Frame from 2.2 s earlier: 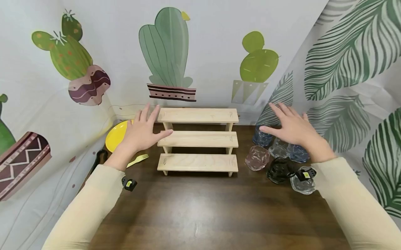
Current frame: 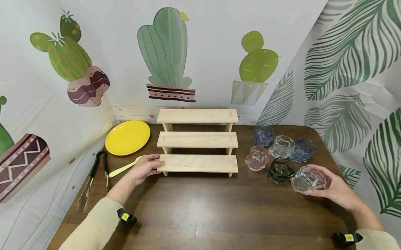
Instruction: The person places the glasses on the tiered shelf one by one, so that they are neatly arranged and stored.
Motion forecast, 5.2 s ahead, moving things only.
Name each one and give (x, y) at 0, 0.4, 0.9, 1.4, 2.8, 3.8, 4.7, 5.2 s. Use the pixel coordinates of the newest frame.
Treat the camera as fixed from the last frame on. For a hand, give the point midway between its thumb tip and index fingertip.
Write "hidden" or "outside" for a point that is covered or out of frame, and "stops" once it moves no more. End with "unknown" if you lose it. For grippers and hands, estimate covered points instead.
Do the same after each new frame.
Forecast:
clear glass: (308, 180) (308, 180) (309, 179) (313, 170) (260, 123) (208, 106) (183, 106) (176, 106)
right hand: (310, 179) (310, 180) (311, 179) (317, 169) (262, 121) (208, 105) (183, 102) (176, 102)

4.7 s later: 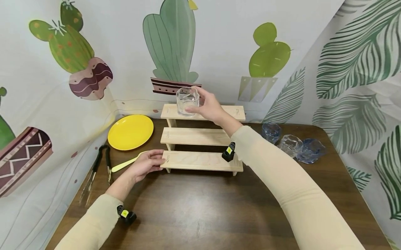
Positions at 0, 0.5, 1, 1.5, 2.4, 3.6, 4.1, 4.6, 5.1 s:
dark smoky green glass: (288, 171) (288, 171) (288, 171) (288, 171) (288, 171) (288, 171) (288, 171) (290, 169) (298, 157)
right hand: (188, 98) (181, 98) (184, 97) (197, 99) (274, 130) (288, 170) (290, 171) (292, 168) (301, 156)

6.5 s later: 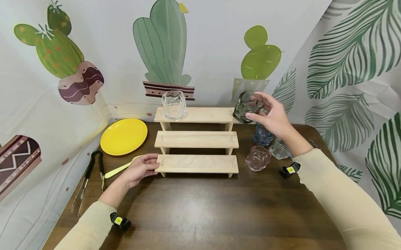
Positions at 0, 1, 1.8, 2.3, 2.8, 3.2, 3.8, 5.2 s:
dark smoky green glass: (248, 108) (218, 105) stops
right hand: (251, 103) (222, 101) (223, 100) (239, 102) (259, 126) (265, 147) (261, 158) (266, 153)

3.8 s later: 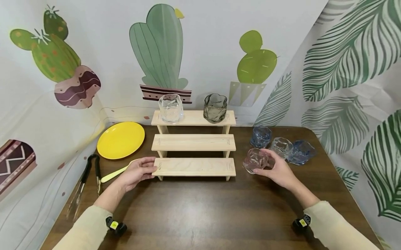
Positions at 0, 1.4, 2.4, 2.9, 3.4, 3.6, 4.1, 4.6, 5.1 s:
pink glass: (256, 161) (259, 157) (252, 144) (231, 142) (205, 141) (195, 139) (179, 139) (173, 137) (172, 137)
right hand: (258, 160) (263, 156) (256, 142) (233, 140) (206, 139) (196, 137) (180, 135) (174, 134) (175, 133)

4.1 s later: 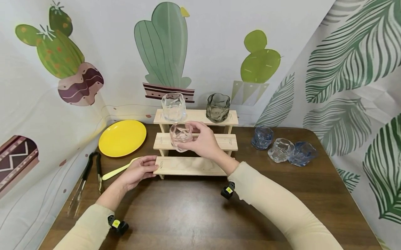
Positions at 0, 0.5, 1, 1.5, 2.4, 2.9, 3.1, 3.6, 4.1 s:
right hand: (182, 134) (176, 133) (177, 132) (177, 132) (196, 136) (258, 137) (288, 138) (310, 148) (306, 150)

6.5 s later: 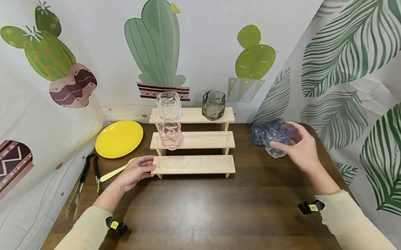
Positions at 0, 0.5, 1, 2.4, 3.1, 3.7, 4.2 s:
blue glass: (278, 134) (248, 135) (229, 135) (215, 134) stops
right hand: (280, 133) (251, 134) (231, 134) (223, 132) (262, 131) (285, 137) (283, 142)

